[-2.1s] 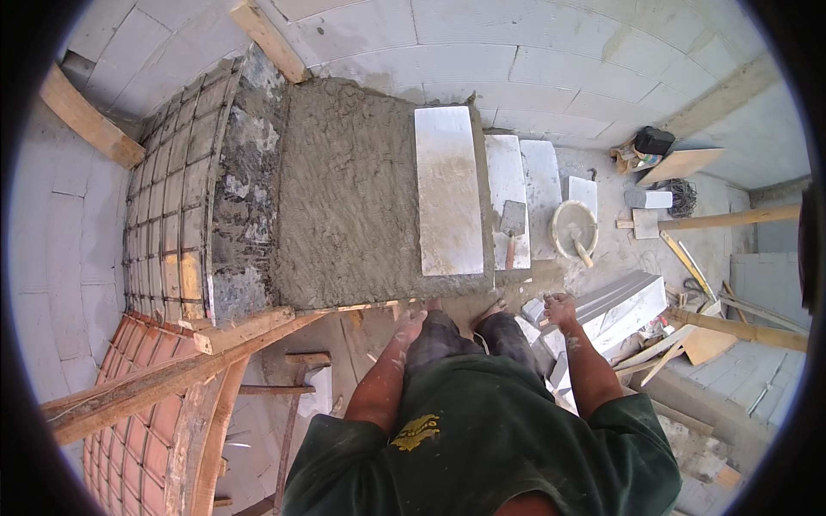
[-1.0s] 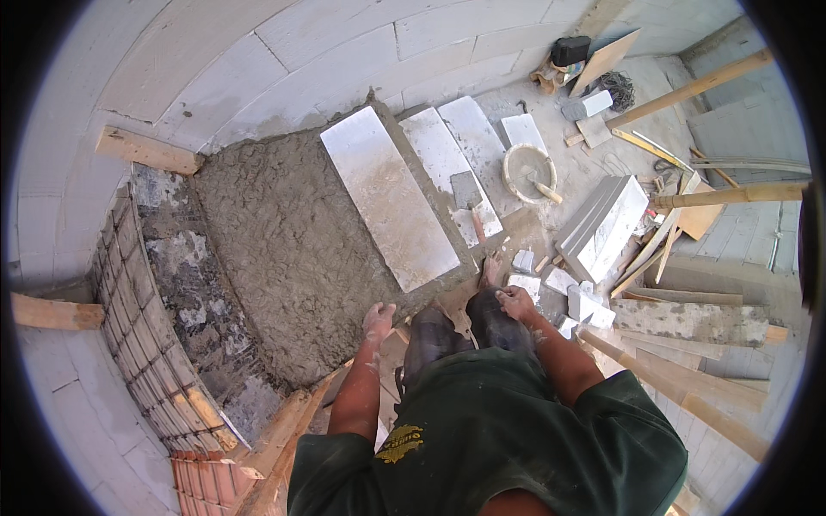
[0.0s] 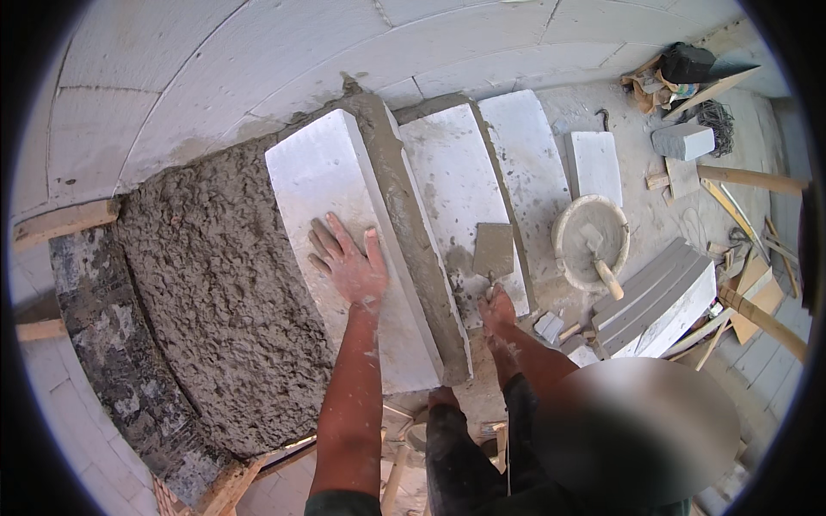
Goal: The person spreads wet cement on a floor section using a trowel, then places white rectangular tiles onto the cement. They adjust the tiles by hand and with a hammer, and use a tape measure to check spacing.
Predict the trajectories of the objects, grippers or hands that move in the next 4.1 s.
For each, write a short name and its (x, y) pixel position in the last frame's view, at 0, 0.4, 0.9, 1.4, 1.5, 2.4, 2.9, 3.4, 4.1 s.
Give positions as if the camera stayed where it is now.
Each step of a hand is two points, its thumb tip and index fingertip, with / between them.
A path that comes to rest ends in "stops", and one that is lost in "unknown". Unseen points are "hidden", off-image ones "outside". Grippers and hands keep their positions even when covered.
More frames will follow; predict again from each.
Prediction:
square steel trowel with wooden handle: (493, 261) (465, 181) (436, 174) (343, 84) (370, 89) (435, 181) (403, 111) (494, 211) (487, 224)
right hand: (480, 297)/(491, 293) (459, 221)/(470, 222) (443, 218)/(446, 219) (385, 134)/(387, 113) (406, 142)/(411, 126) (447, 218)/(446, 218) (415, 173)/(422, 161) (492, 253)/(497, 257) (486, 252)/(497, 248)

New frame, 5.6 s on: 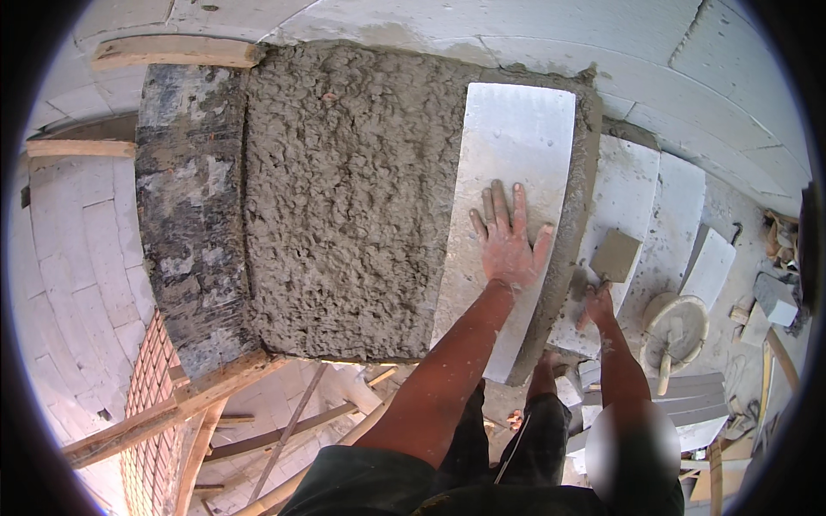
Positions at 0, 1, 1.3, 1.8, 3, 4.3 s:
square steel trowel with wooden handle: (613, 263) (613, 274) (598, 267) (296, 101) (393, 101) (434, 109)
left hand: (547, 227)/(515, 185) (549, 227)/(515, 184) (383, 189)/(378, 143) (179, 122)/(156, 105) (175, 127)/(153, 111) (175, 123)/(152, 111)
right hand: (581, 298)/(592, 283) (603, 297)/(605, 298) (573, 318)/(581, 304) (313, 128)/(336, 140) (403, 129)/(412, 150) (443, 137)/(452, 158)

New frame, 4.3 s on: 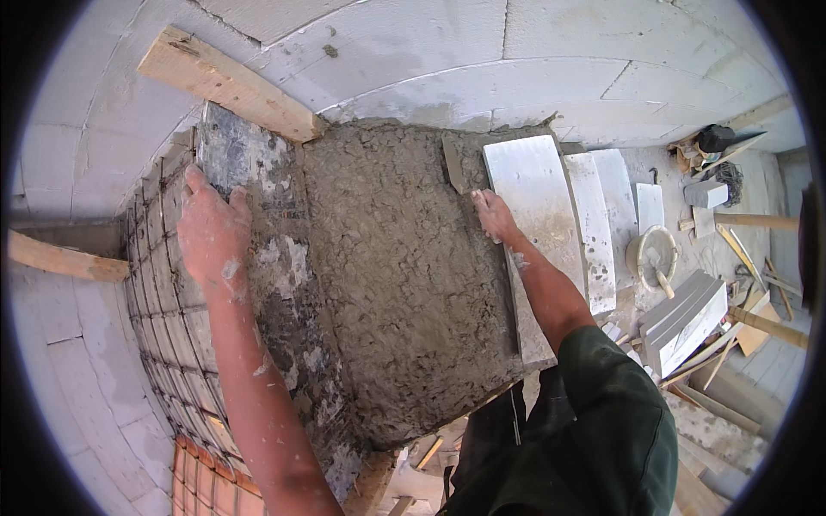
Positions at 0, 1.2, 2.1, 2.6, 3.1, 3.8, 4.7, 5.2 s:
square steel trowel with wooden handle: (457, 173) (457, 164) (471, 213) (491, 260) (447, 194) (454, 304) (492, 304) (492, 334)
right hand: (474, 192)/(480, 207) (477, 182)/(482, 198) (492, 227)/(502, 234) (510, 289)/(513, 281) (460, 214)/(470, 216) (473, 338)/(479, 342) (500, 332)/(507, 338) (499, 363)/(502, 369)

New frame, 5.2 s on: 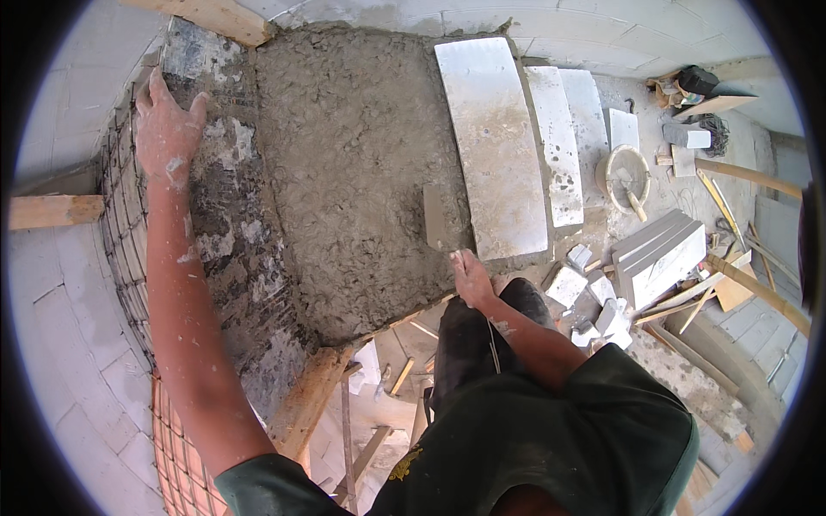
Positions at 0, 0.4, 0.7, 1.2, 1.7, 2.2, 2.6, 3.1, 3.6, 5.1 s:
square steel trowel with wooden handle: (444, 226) (349, 253) (434, 251) (455, 253) (462, 269) (461, 259) (432, 268) (426, 285) (458, 225) (425, 78)
left hand: (197, 93)/(151, 70) (201, 162)/(147, 147) (198, 160)/(153, 156) (196, 153)/(153, 151) (196, 146)/(151, 140) (195, 147)/(150, 142) (199, 150)/(155, 143) (198, 160)/(157, 148) (202, 161)/(160, 152) (201, 168)/(161, 153)
right hand: (451, 256)/(457, 265) (375, 281)/(384, 282) (439, 281)/(444, 285) (464, 279)/(469, 284) (474, 294)/(480, 294) (469, 282)/(473, 288) (438, 294)/(446, 295) (460, 301)/(469, 290) (496, 226)/(492, 212) (458, 63)/(458, 55)

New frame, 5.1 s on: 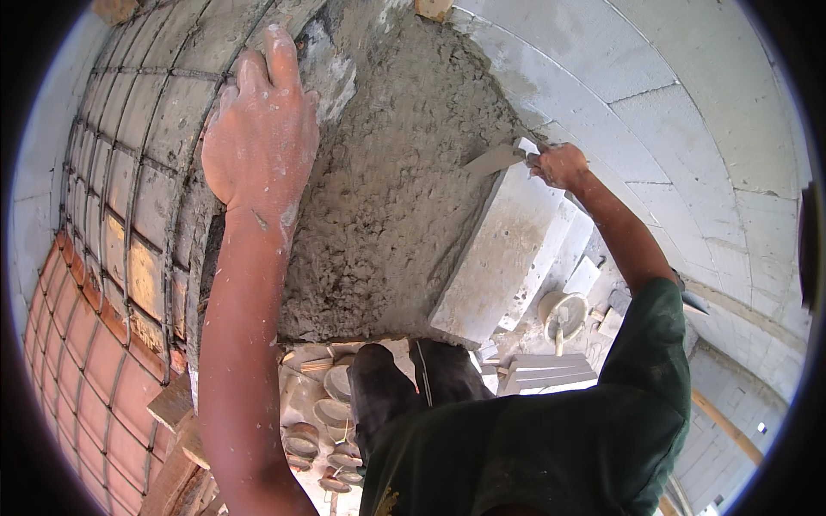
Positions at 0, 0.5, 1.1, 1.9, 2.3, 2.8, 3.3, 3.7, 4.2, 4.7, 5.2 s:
square steel trowel with wooden handle: (499, 159) (524, 118) (480, 185) (453, 322) (502, 300) (504, 273) stops
long white rectangular block: (555, 390) (555, 390) (555, 390) (555, 390) (555, 390) (555, 390) (555, 390) (555, 390) (576, 412) (569, 411) (552, 417)
left hand: (295, 94)/(273, 34) (307, 90)/(272, 33) (310, 83)/(274, 32) (441, 238)/(422, 193) (341, 401)/(321, 386) (403, 372)/(389, 357) (438, 382)/(432, 364) (459, 383)/(455, 368) (515, 382)/(503, 368) (518, 373)/(508, 374) (507, 405)/(521, 393)
right hand: (534, 171)/(537, 163) (540, 142)/(547, 141) (478, 239)/(484, 220) (431, 353)/(443, 345) (483, 323)/(487, 323) (496, 349)/(496, 345) (490, 417)/(485, 419) (520, 385)/(527, 385) (531, 406)/(524, 402) (508, 405)/(498, 402) (484, 377)/(484, 369)

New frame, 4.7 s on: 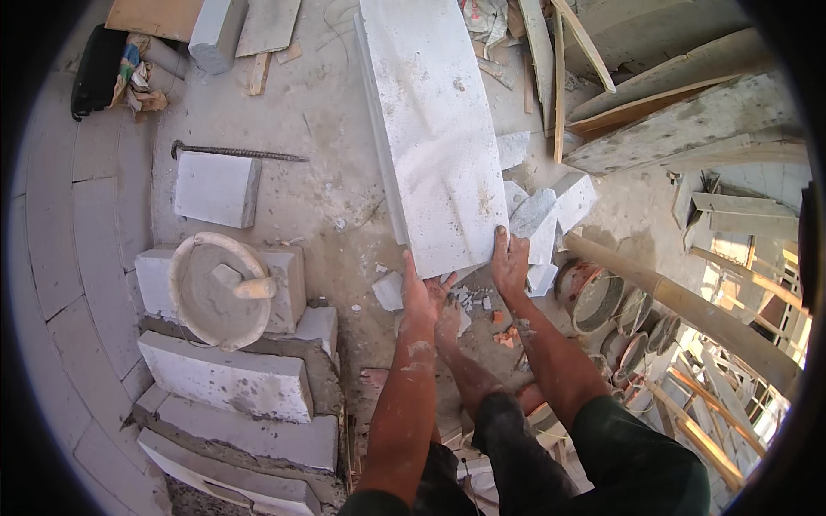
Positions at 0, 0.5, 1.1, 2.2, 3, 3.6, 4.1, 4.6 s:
long white rectangular block: (436, 135) (479, 174) (455, 167) outside outside outside outside outside
left hand: (403, 252)/(423, 247) (468, 316)/(420, 309) (446, 315)/(399, 299) outside outside outside outside outside
right hand: (497, 232)/(498, 241) (440, 294)/(425, 295) (554, 116)/(525, 66) outside outside outside (209, 504)/(222, 514) outside

